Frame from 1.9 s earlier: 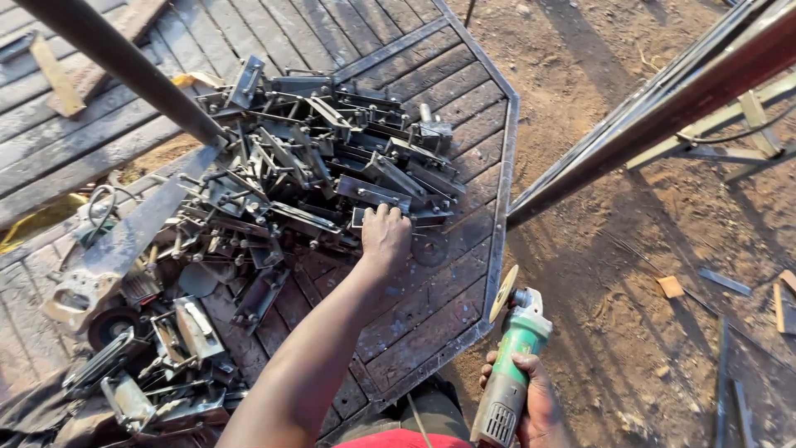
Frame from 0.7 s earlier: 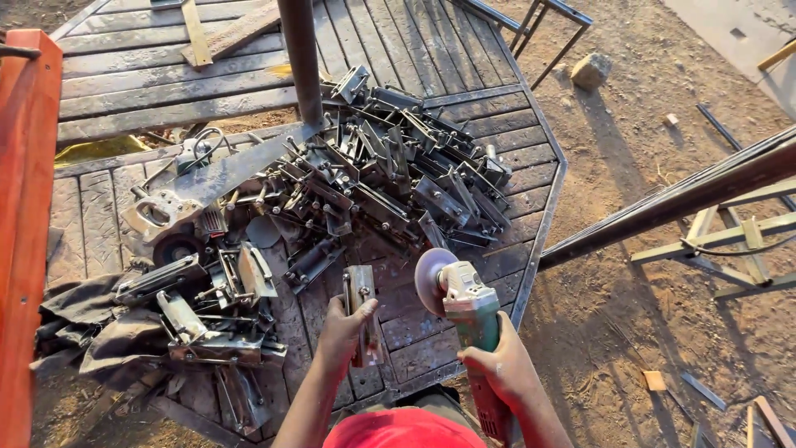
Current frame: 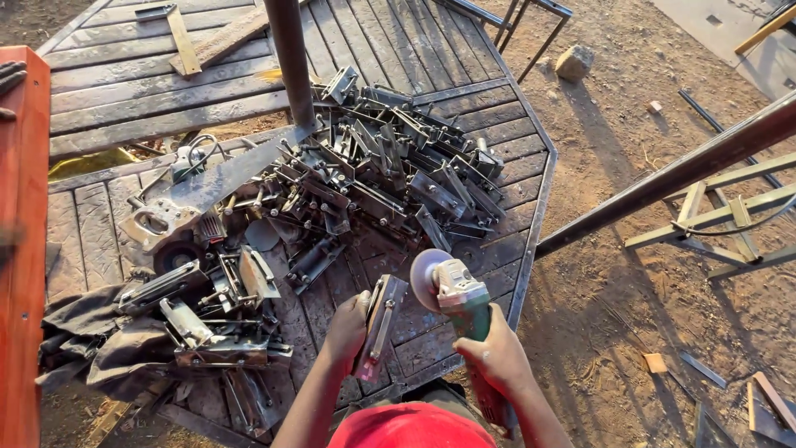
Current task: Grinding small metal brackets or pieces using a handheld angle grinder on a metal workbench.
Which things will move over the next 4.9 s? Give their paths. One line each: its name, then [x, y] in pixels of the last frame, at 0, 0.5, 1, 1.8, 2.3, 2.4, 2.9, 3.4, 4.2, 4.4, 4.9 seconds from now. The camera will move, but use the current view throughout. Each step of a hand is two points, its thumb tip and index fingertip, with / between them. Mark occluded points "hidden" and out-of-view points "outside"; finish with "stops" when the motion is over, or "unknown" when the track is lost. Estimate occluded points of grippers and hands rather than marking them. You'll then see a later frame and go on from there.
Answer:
green and white angle grinder: [468, 319] [489, 323] [530, 368] outside outside outside outside outside [552, 443] [539, 432] [541, 429]
metal bracket with bolts: [381, 326] [398, 330] [449, 355] [543, 416] outside outside [547, 390] [530, 364] [509, 301] [494, 299] [485, 305]
left hand: [365, 291]/[374, 314] [388, 294]/[388, 319] [453, 318]/[446, 336] [559, 383]/[549, 406] [592, 422]/outside [595, 421]/outside [573, 368]/[564, 375] [544, 329]/[550, 354] [516, 271]/[525, 288] [500, 267]/[509, 284] [486, 275]/[498, 288]
right hand: [459, 345]/[474, 318] [477, 351]/[499, 326] [517, 396]/[541, 367] outside outside outside outside outside outside outside/[543, 441] outside/[546, 436]

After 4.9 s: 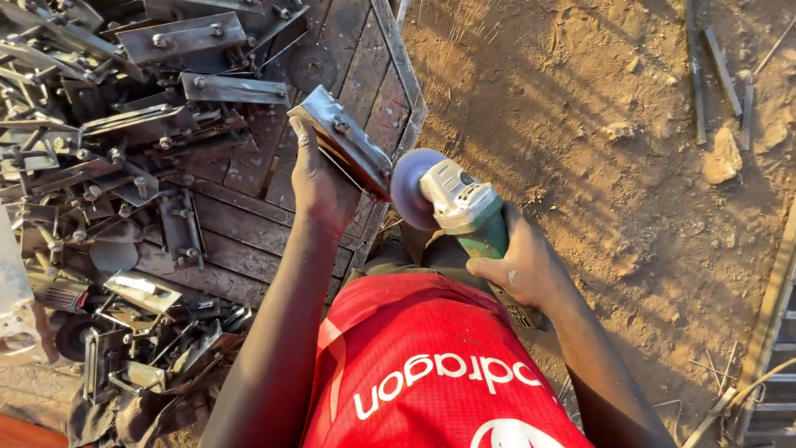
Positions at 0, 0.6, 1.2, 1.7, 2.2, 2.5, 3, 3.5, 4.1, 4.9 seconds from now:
green and white angle grinder: [475, 223] [486, 203] [480, 204] [465, 200] [463, 195] [438, 194] [439, 193] [440, 198] [454, 187] [440, 202]
metal bracket with bolts: [345, 142] [370, 185] [288, 180] [295, 176] [318, 193] [333, 170] [352, 155] [354, 151] [350, 165] [361, 172]
left hand: [296, 123]/[336, 113] [364, 148]/[373, 170] [289, 211]/[243, 210] [297, 201]/[273, 181] [286, 163]/[313, 186] [304, 140]/[328, 157] [334, 128]/[348, 133] [332, 124]/[346, 132] [327, 135]/[343, 146] [341, 147]/[356, 158]
right hand: [464, 263]/[487, 219] [468, 241]/[492, 196] [462, 238]/[485, 201] [445, 238]/[471, 194] [441, 229]/[470, 183] [422, 232]/[445, 184] [420, 226]/[443, 172] [427, 234]/[444, 183] [438, 221]/[462, 182] [432, 239]/[456, 195]

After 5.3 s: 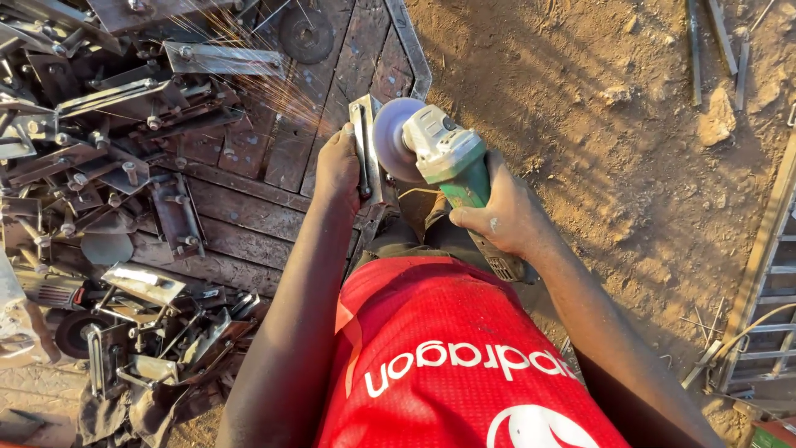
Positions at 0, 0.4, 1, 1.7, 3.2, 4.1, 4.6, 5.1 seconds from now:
green and white angle grinder: [458, 174] [458, 178] [464, 173] [481, 172] [506, 160] [491, 165] [476, 179] [476, 186]
metal bracket with bolts: [368, 149] [366, 147] [334, 134] [318, 173] [405, 204] [399, 159] [389, 144] [341, 84]
left hand: [351, 122]/[367, 131] [349, 119]/[365, 132] [308, 128]/[323, 121] [335, 177]/[338, 158] [413, 142]/[413, 167] [380, 105]/[402, 126] [362, 97]/[387, 114] [291, 48]/[331, 50]
right hand: [453, 216]/[474, 170] [453, 218]/[473, 171] [448, 210]/[472, 166] [462, 209]/[489, 169] [493, 198]/[526, 161] [478, 205]/[509, 161] [468, 221]/[496, 171] [484, 232]/[492, 173]

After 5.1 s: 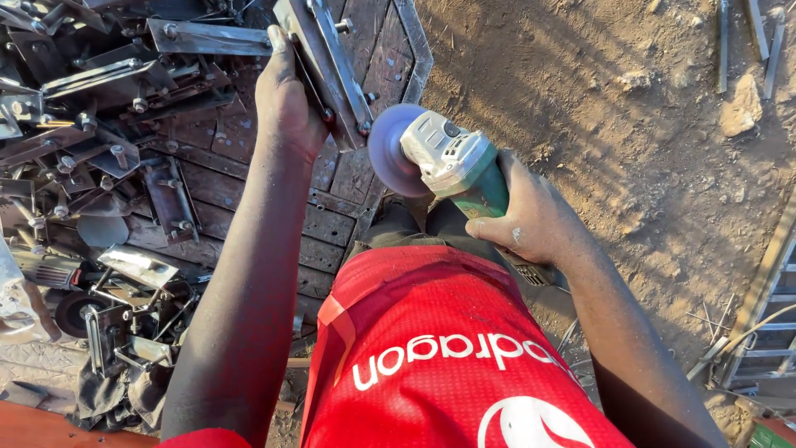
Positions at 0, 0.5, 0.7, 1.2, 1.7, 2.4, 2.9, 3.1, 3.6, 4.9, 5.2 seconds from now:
green and white angle grinder: [466, 179] [456, 184] [462, 175] [469, 168] [470, 175] [465, 172] [453, 156] [443, 166] [474, 130] [454, 161] [456, 160]
metal bracket with bolts: [326, 68] [332, 51] [318, 59] [303, 139] [322, 164] [351, 173] [364, 161] [365, 152] [369, 164] [349, 120] [343, 119]
left hand: [270, 30]/[315, 32] [273, 13]/outside [256, 17]/[301, 1] [269, 154]/[288, 152] [305, 171]/[283, 156] [349, 155]/[347, 175] [334, 116]/[365, 136] [325, 110]/[377, 156] [351, 137]/[369, 146] [331, 94]/[340, 117] [327, 90]/[337, 112]
right hand: [472, 228]/[485, 165] [464, 235]/[451, 162] [471, 225]/[473, 149] [458, 205]/[478, 162] [465, 214]/[484, 172] [458, 216]/[485, 173] [441, 197]/[484, 149] [439, 206]/[474, 161] [453, 174]/[496, 127] [444, 207]/[476, 153] [450, 207]/[479, 149]

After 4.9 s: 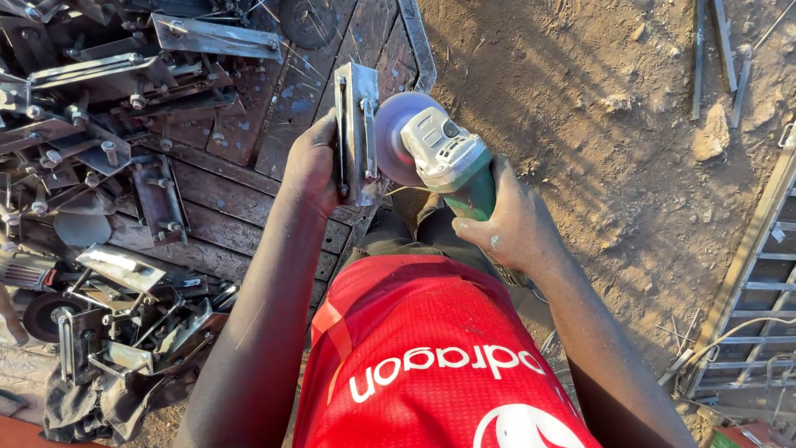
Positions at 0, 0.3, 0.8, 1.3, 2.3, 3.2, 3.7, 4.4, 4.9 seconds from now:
green and white angle grinder: [460, 178] [462, 177] [461, 175] [470, 176] [473, 176] [460, 166] [451, 156] [450, 184] [451, 184]
metal bracket with bolts: [358, 132] [354, 130] [351, 134] [358, 127] [314, 157] [347, 169] [362, 156] [356, 135] [334, 110]
left hand: [341, 104]/[350, 128] [339, 101]/[347, 124] [334, 102]/[344, 122] [339, 108]/[352, 103] [320, 169]/[298, 147] [325, 135]/[351, 149] [306, 122]/[373, 135] [302, 104]/[358, 100] [265, 87]/[340, 92]
right hand: [449, 223]/[482, 170] [456, 222]/[485, 167] [450, 220]/[483, 168] [448, 217]/[469, 153] [457, 212]/[481, 165] [446, 210]/[484, 157] [437, 201]/[475, 152] [445, 229]/[482, 176] [454, 232]/[475, 183]

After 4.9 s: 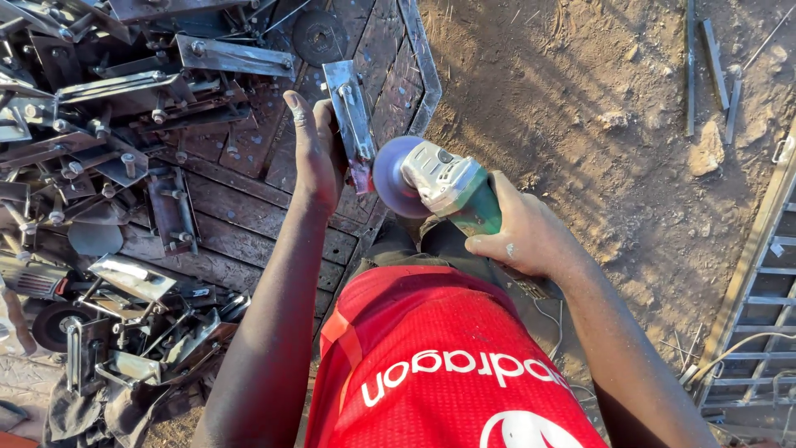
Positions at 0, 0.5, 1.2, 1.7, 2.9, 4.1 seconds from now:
green and white angle grinder: [460, 195] [477, 191] [459, 185] [461, 191] [468, 193] [490, 187]
metal bracket with bolts: [350, 124] [337, 121] [360, 148] [364, 152] [364, 158] [343, 167]
left hand: [287, 102]/[356, 107] [304, 87]/[328, 101] [342, 117]/[360, 126] [347, 122]/[363, 130] [349, 117]/[362, 119] [309, 137]/[340, 147]
right hand: [463, 242]/[483, 194] [465, 236]/[485, 180] [451, 226]/[473, 172] [450, 229]/[470, 171] [460, 235]/[466, 179] [471, 218]/[497, 163]

